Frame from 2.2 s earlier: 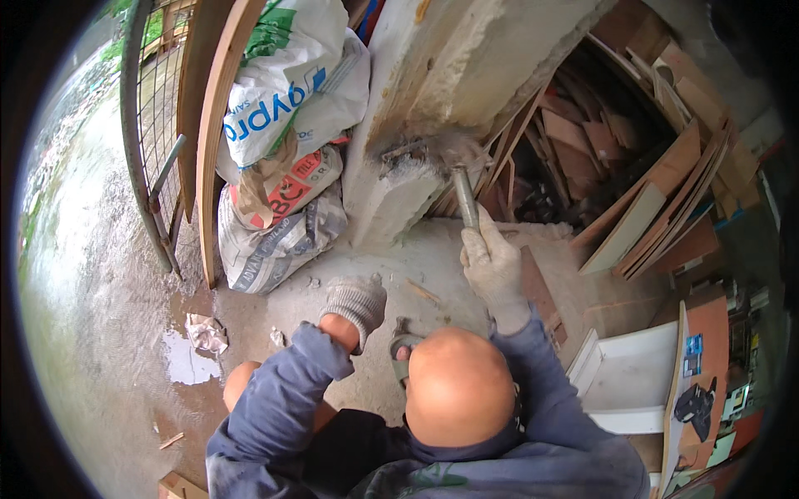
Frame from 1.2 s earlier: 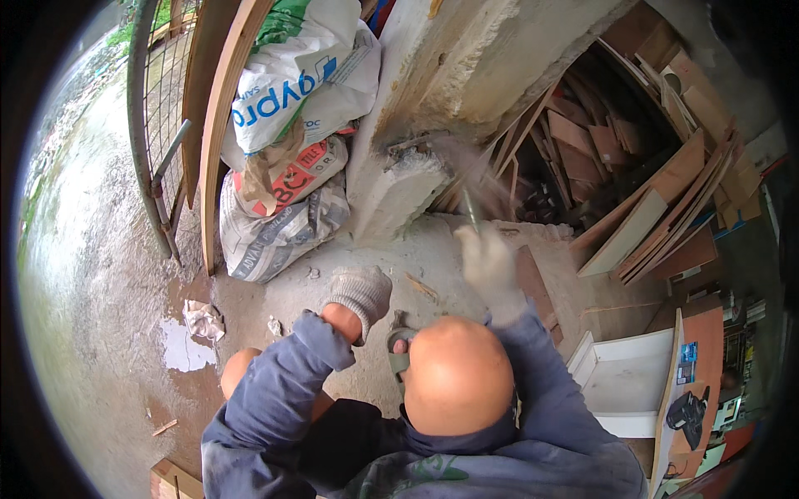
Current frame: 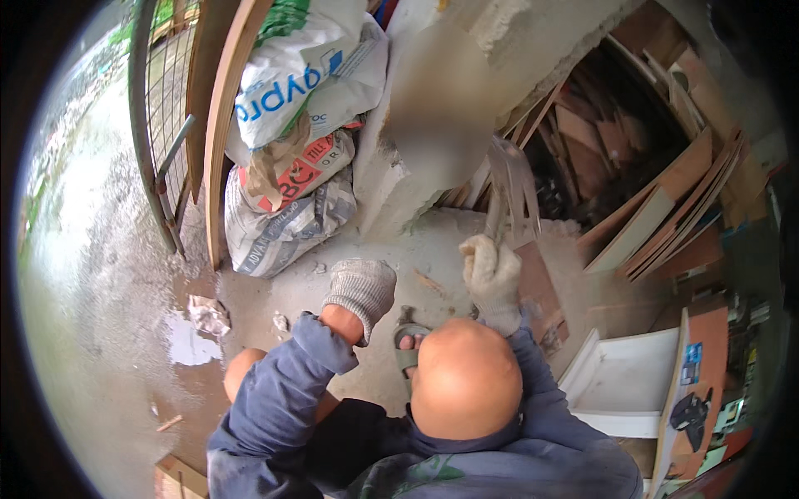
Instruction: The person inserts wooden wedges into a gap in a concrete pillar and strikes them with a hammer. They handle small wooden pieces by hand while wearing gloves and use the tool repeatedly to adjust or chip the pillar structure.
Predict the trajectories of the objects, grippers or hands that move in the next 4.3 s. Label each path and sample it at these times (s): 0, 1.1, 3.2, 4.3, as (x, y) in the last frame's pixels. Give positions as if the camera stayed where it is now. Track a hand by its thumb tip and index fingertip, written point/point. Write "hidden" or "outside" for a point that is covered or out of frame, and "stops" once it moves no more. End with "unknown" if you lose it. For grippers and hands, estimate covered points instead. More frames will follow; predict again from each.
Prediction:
claw hammer: (499, 206) (408, 317) (487, 178) (489, 185)
left hand: (386, 288)/(376, 287) (401, 155)/(411, 138) (309, 327)/(296, 329) (295, 313)/(285, 316)
right hand: (473, 245)/(469, 247) (422, 327)/(428, 324) (480, 216)/(479, 212) (483, 218)/(478, 234)

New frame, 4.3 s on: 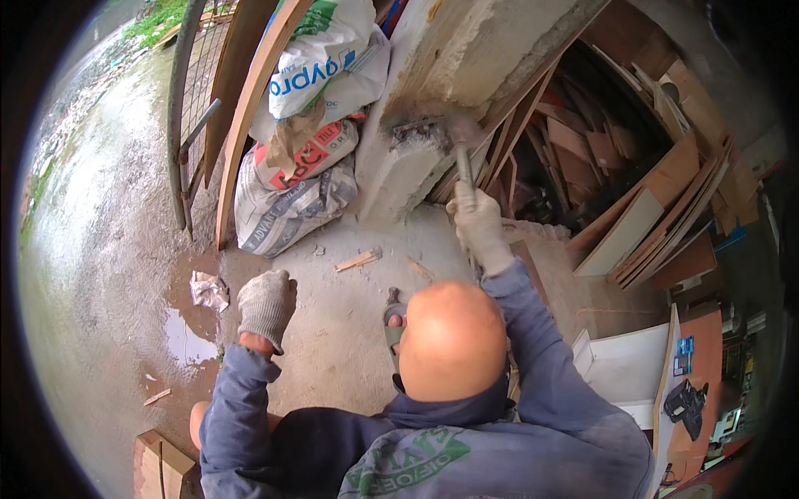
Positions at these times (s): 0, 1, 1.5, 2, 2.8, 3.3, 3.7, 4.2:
claw hammer: (463, 162) (503, 158) (629, 199) (625, 176) (382, 234) (390, 189) (379, 209) (386, 194)
left hand: (289, 283)/(278, 287) (283, 283)/(273, 288) (273, 283)/(264, 289) (269, 284)/(260, 291) (406, 236)/(407, 223) (417, 183)/(404, 169) (316, 264)/(316, 248) (288, 269)/(288, 254)
right hand: (459, 189)/(455, 205) (497, 190)/(471, 211) (549, 203)/(501, 198) (577, 206)/(501, 204) (390, 265)/(392, 260) (412, 223)/(417, 212) (411, 226)/(410, 212) (415, 219)/(418, 208)

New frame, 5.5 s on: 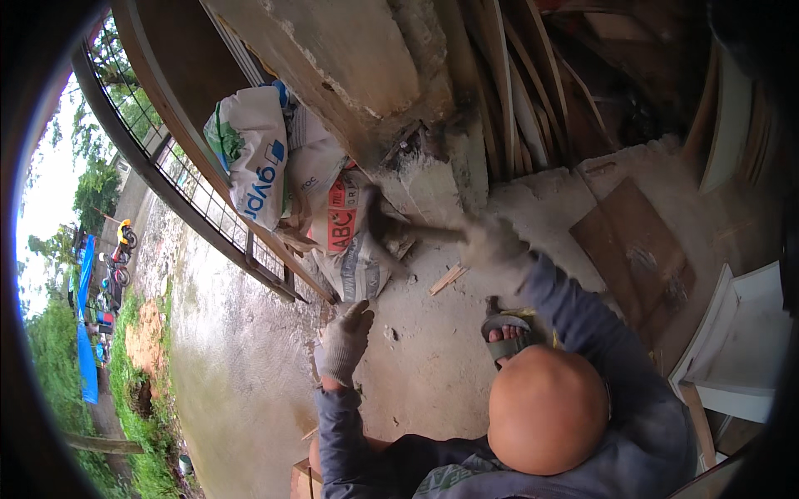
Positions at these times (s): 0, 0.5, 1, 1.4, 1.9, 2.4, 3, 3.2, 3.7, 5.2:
claw hammer: (406, 231) (406, 293) (421, 294) (466, 299) (482, 184) (453, 148) (416, 199) (546, 300) (431, 108) (428, 174)
left hand: (367, 310)/(365, 299) (359, 321)/(356, 309) (371, 253)/(366, 237) (395, 162)/(393, 146) (400, 218)/(394, 207) (385, 255)/(384, 251) (371, 245)/(369, 240) (373, 253)/(370, 249) (375, 251)/(374, 247) (386, 261)/(386, 260)
right hand: (459, 239)/(456, 226) (453, 255)/(445, 244) (465, 274)/(457, 265) (484, 308)/(478, 293) (502, 241)/(491, 230) (481, 199)/(486, 202) (444, 243)/(458, 243) (429, 338)/(422, 270) (421, 263)/(434, 240) (444, 229)/(457, 232)

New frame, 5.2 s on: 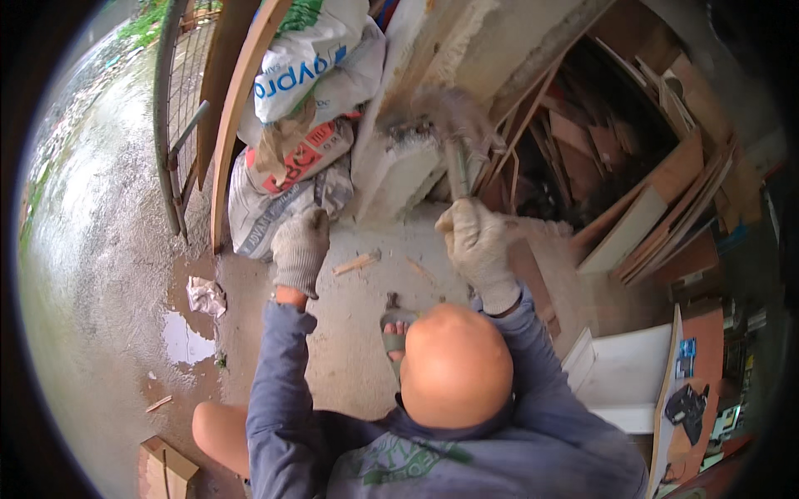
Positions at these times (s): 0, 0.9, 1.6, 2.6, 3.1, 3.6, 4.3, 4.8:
claw hammer: (458, 160) (663, 280) (455, 174) (387, 307) (409, 282) (432, 256) (437, 167) (406, 183)
left hand: (325, 223)/(321, 223) (325, 229)/(320, 226) (327, 226)/(322, 224) (407, 138)/(358, 85) (393, 132)/(360, 87) (271, 276)/(240, 250) (264, 267)/(238, 245) (259, 262)/(232, 240)
right hand: (454, 205)/(448, 215) (588, 255)/(525, 230) (454, 196)/(448, 215) (407, 328)/(401, 319) (422, 298)/(427, 292) (433, 252)/(443, 238) (426, 215)/(435, 215) (408, 221)/(425, 221)

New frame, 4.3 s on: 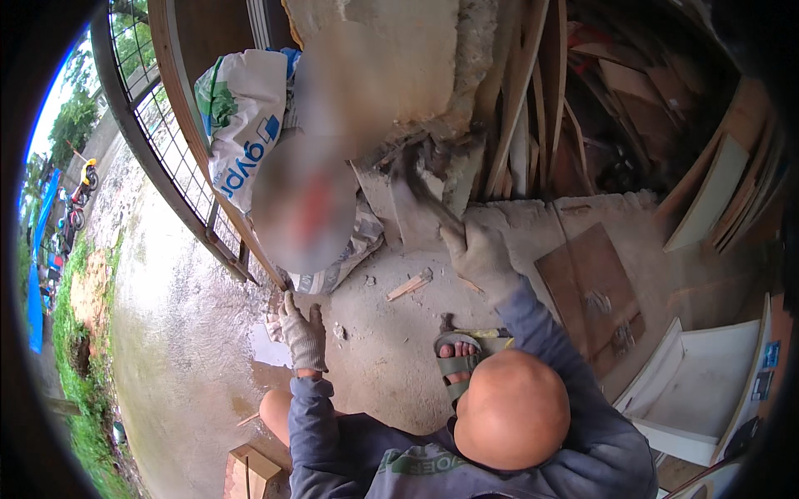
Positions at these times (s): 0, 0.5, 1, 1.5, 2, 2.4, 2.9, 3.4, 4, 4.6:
claw hammer: (427, 200) (400, 229) (391, 246) (377, 306) (408, 272) (379, 289) (533, 288) (519, 288) stops
wide wooden wedge: (408, 286) (408, 286) (408, 286) (408, 286) (408, 286) (408, 286) (408, 286) (408, 286) (365, 325) (353, 329)
left hand: (312, 312)/(285, 298) (306, 309)/(278, 295) (302, 321)/(274, 306) (304, 317)/(277, 301) (304, 323)/(278, 307) (308, 317)/(288, 301) (341, 342)/(341, 328) (404, 299)/(397, 282) (375, 329)/(378, 331) (365, 334)/(368, 336)
right hand: (433, 253)/(447, 248) (418, 261)/(440, 254) (413, 271)/(437, 265) (401, 312)/(424, 292) (418, 291)/(437, 279) (403, 304)/(422, 290) (547, 307)/(559, 304) (427, 310)/(426, 300) (404, 296)/(404, 292) (394, 298)/(401, 292)

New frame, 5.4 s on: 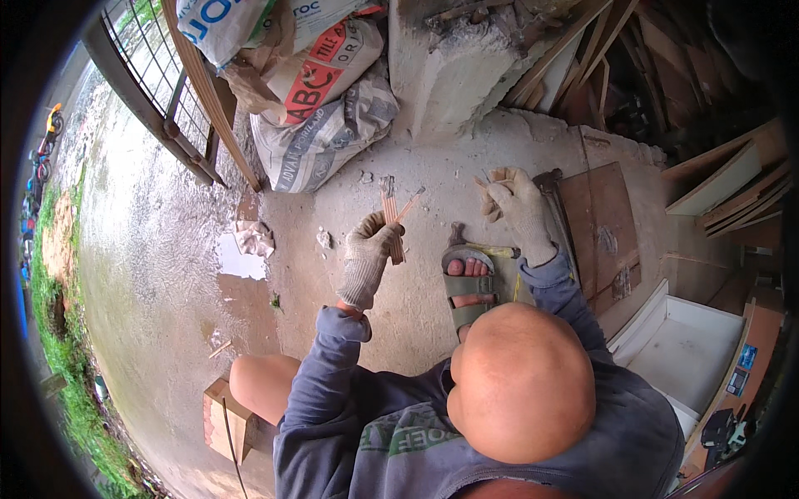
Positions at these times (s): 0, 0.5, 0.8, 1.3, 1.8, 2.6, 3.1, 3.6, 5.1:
wide wooden wedge: (392, 220) (403, 208) (360, 219) (361, 216) (359, 219) (358, 217) (351, 216) (347, 220) (345, 220)
thin wooden wedge: (407, 208) (419, 198) (474, 115) (473, 77) (477, 62) (466, 48) (458, 45) hidden hidden
left hand: (394, 224)/(398, 224) (407, 218)/(412, 218) (359, 220)/(365, 219) (365, 222)/(368, 221) (362, 225)/(366, 226) (363, 223)/(367, 224) (356, 218)/(359, 217) (353, 222)/(357, 223) (354, 225)/(357, 219)
right hand: (490, 184)/(490, 176) (413, 221)/(414, 211) (458, 120)/(452, 131) (465, 88)/(455, 98) (470, 75)/(456, 83) (455, 73)/(465, 72) (443, 70)/(455, 65) (484, 89)/(486, 76) (481, 97)/(482, 89)

